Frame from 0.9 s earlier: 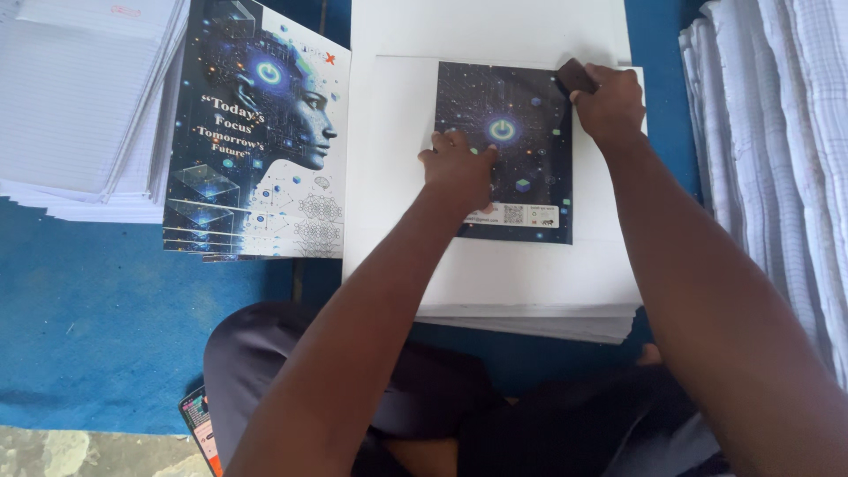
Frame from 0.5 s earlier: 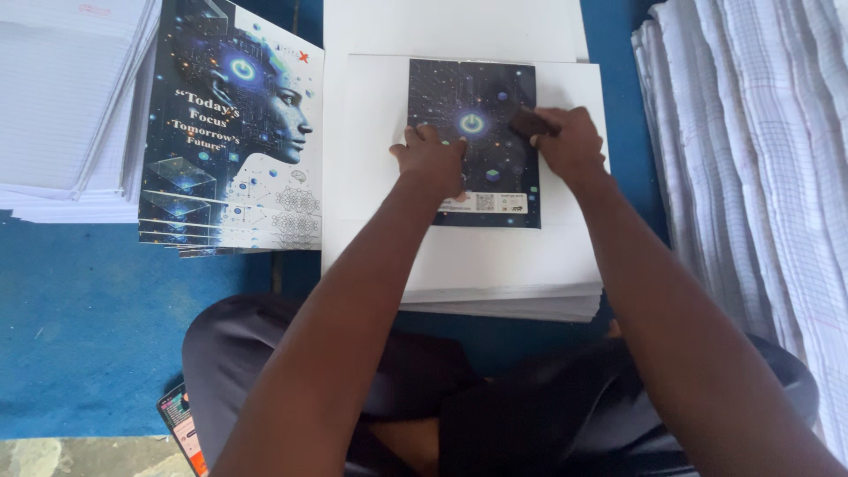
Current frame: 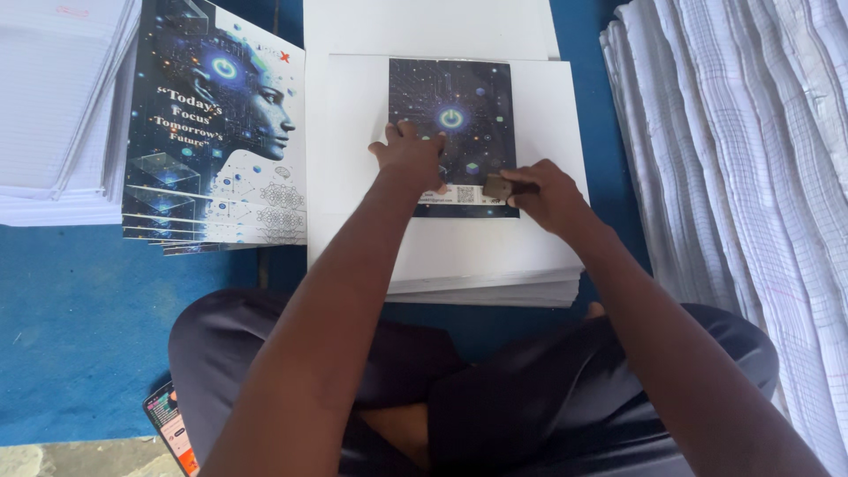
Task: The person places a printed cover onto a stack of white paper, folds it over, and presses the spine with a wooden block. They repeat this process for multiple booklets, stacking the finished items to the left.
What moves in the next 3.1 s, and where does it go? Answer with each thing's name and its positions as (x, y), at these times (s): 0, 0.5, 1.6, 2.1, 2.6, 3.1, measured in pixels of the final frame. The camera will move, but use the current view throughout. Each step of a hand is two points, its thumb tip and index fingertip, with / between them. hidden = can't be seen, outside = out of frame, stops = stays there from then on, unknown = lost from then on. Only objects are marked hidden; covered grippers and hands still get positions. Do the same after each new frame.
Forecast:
dark printed booklet cover: (452, 138) (452, 138) (452, 138) (460, 136) (446, 122) (401, 82)
brown wooden block: (514, 188) (518, 220) (522, 247) stops
left hand: (445, 195)/(443, 137) (444, 196)/(441, 139) (443, 196)/(441, 140) (441, 186)/(448, 142) (453, 198)/(456, 158) (367, 165)/(368, 127)
right hand: (510, 205)/(503, 175) (516, 233)/(507, 210) (515, 194)/(529, 178) (514, 189)/(512, 190) (510, 170)/(499, 171) (505, 176)/(496, 179)

